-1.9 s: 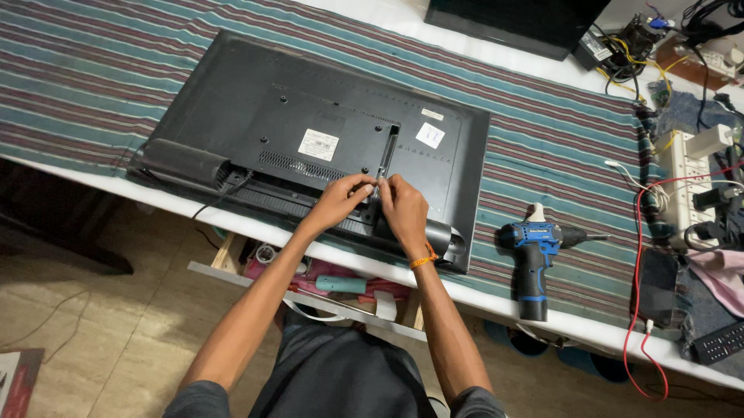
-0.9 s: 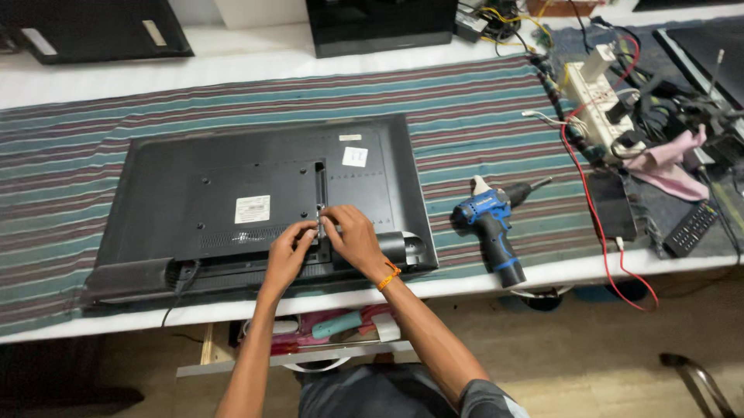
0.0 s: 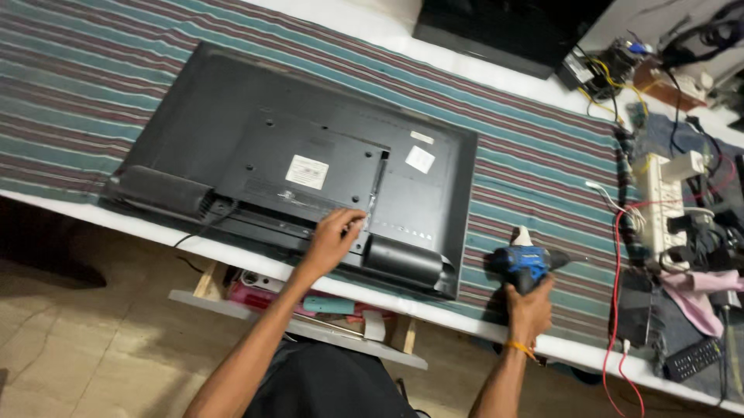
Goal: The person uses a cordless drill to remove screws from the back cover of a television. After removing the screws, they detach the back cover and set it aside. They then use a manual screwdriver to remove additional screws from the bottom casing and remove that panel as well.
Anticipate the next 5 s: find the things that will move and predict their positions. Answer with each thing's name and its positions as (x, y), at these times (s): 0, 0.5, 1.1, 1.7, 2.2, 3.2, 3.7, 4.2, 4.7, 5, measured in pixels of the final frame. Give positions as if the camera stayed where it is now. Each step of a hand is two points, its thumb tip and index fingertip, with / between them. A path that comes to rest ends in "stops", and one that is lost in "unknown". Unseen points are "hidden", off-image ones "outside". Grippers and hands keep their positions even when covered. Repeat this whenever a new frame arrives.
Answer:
blue and black cordless drill: (525, 264) (594, 324) (458, 236) (460, 199) (461, 190) (453, 133) (480, 234) (456, 293) (450, 289) (450, 261)
left hand: (360, 224)/(363, 215) (358, 209)/(363, 206) (402, 192)/(409, 200) (401, 187)/(410, 194) (399, 184)/(409, 190) (367, 190)/(378, 194) (352, 181)/(366, 183) (361, 259)/(376, 268) (366, 255)/(382, 262) (369, 270)/(382, 287)
right hand: (506, 284)/(552, 272) (565, 323)/(570, 314) (439, 256)/(460, 246) (449, 224)/(464, 215) (452, 219)/(469, 205) (465, 178)/(467, 160) (463, 277)/(477, 222) (447, 331)/(462, 273) (439, 330)/(455, 261) (463, 293)/(444, 241)

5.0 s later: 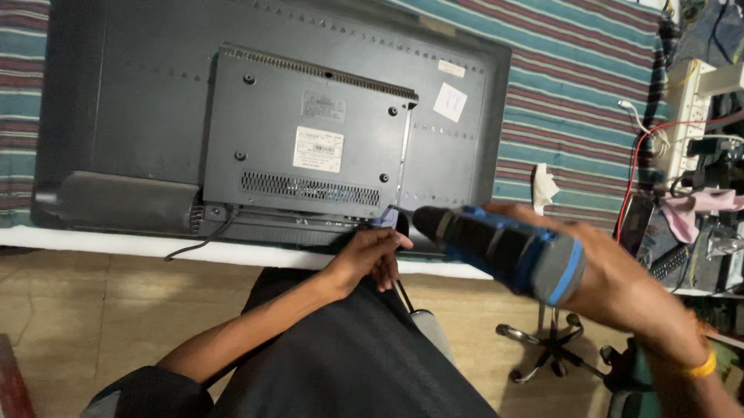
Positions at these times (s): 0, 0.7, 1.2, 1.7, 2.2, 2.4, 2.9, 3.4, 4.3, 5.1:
blue and black cordless drill: (506, 250) (527, 290) (494, 325) (488, 308) (492, 253) (498, 252) (502, 291) (399, 233) (380, 224) (375, 180)
left hand: (394, 235)/(408, 248) (376, 215)/(396, 230) (371, 236)/(384, 240) (377, 226)/(392, 228) (373, 229)/(388, 234) (365, 223)/(383, 228) (354, 208)/(372, 219) (272, 203)/(298, 201) (270, 199)/(291, 196) (271, 203)/(287, 196)
right hand: (516, 279)/(489, 213) (522, 337)/(529, 249) (474, 361)/(497, 286) (463, 340)/(491, 268) (482, 301)/(478, 227) (472, 300)/(476, 226) (499, 338)/(503, 255) (392, 283)/(386, 199) (382, 267)/(363, 183) (386, 235)/(355, 160)

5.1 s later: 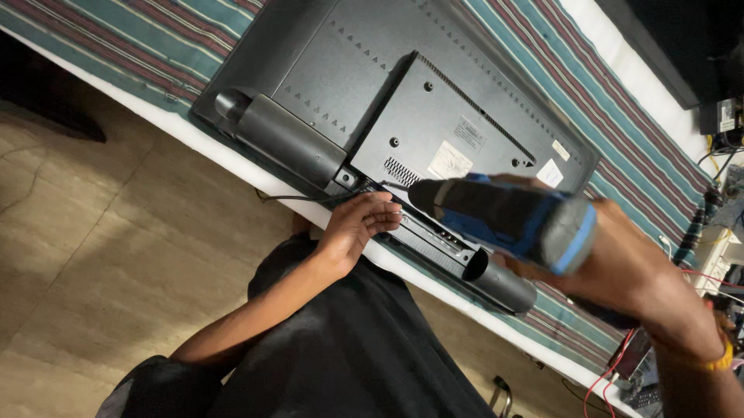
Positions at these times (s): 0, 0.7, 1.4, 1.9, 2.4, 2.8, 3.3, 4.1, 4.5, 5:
blue and black cordless drill: (511, 221) (471, 238) (439, 224) (426, 197) (466, 285) (458, 364) (454, 348) (467, 338) (487, 278) (485, 327)
left hand: (374, 198)/(387, 198) (326, 191)/(342, 193) (338, 190)/(355, 186) (331, 212)/(346, 214) (331, 193)/(354, 209) (362, 217)/(372, 224) (386, 237)/(398, 240) (387, 237)/(400, 241) (379, 252)/(388, 259) (385, 231)/(395, 243)
right hand: (505, 269)/(495, 196) (457, 283)/(463, 210) (425, 258)/(432, 197) (419, 246)/(425, 189) (442, 327)/(464, 249) (422, 389)/(467, 332) (416, 359)/(462, 325) (431, 357)/(474, 309) (465, 320)/(485, 291) (456, 359)/(493, 311)

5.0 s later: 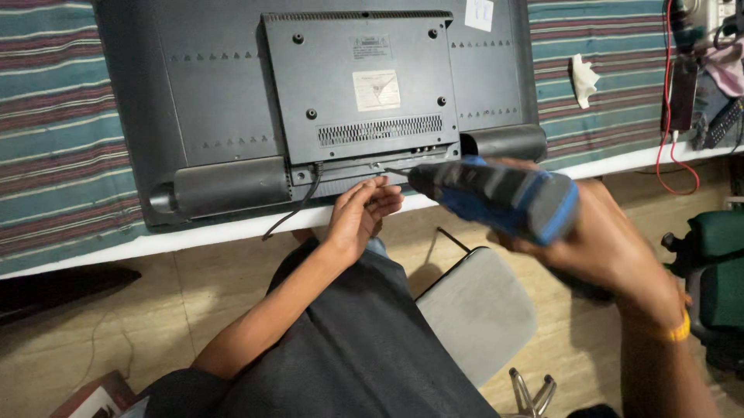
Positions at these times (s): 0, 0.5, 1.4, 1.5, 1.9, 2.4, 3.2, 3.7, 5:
blue and black cordless drill: (498, 197) (574, 226) (549, 195) (543, 196) (544, 163) (543, 142) (627, 143) (514, 47) outside
left hand: (369, 181)/(385, 182) (409, 177)/(420, 179) (436, 174)/(449, 166) (433, 175)/(447, 166) (438, 176)/(450, 171) (432, 174)/(442, 171) (413, 139)/(424, 132) (391, 89)/(409, 89) (382, 89)/(406, 92)
right hand: (490, 242)/(497, 179) (549, 262)/(564, 198) (554, 229)/(546, 159) (557, 226)/(533, 152) (561, 201)/(545, 160) (552, 182)/(544, 137) (605, 187)/(603, 118) (504, 87)/(508, 25) (502, 30)/outside

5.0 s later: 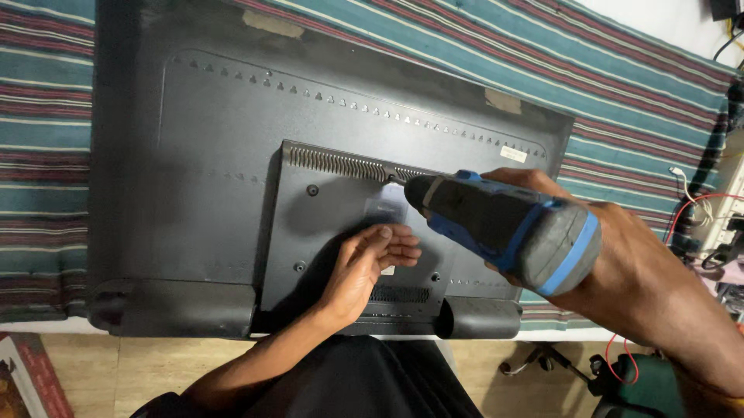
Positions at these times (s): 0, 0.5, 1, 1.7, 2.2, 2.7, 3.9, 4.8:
blue and black cordless drill: (506, 229) (590, 312) (551, 324) (519, 302) (462, 354) (324, 341) (220, 319) (382, 395)
left hand: (385, 230)/(408, 235) (375, 205)/(402, 207) (335, 182)/(356, 191) outside (120, 294)/(102, 286) (129, 283)/(91, 268) (193, 278)/(167, 235) (165, 284)/(197, 286)
right hand: (515, 277)/(490, 182) (580, 360)/(580, 268) (499, 350)/(512, 307) (477, 346)/(484, 306) (454, 394)/(455, 339) (311, 378)/(316, 334) (233, 383)/(218, 299) outside/(379, 375)

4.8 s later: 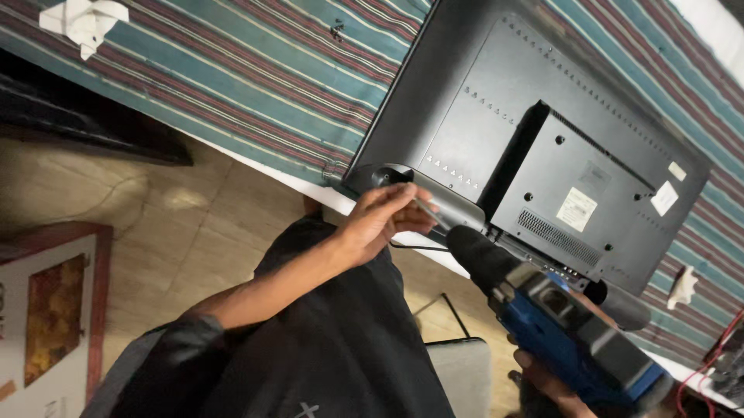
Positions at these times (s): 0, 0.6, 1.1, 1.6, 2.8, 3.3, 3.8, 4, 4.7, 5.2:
blue and black cordless drill: (558, 331) (564, 385) (547, 364) outside outside outside outside (710, 392) (708, 398) outside
left hand: (409, 189)/(426, 200) (451, 268)/(457, 279) (461, 264)/(477, 264) (470, 296)/(487, 299) (591, 339)/(589, 326) (594, 338)/(591, 320) (596, 337)/(593, 321) (592, 343)/(599, 350) (573, 330)/(579, 339) (569, 328)/(568, 337)
right hand: (534, 369)/(549, 318) (524, 396)/(555, 370) (512, 377)/(543, 353) outside/(587, 411) outside/(674, 412) outside/(677, 409) outside/(695, 405) outside/(706, 386) outside/(715, 395) outside

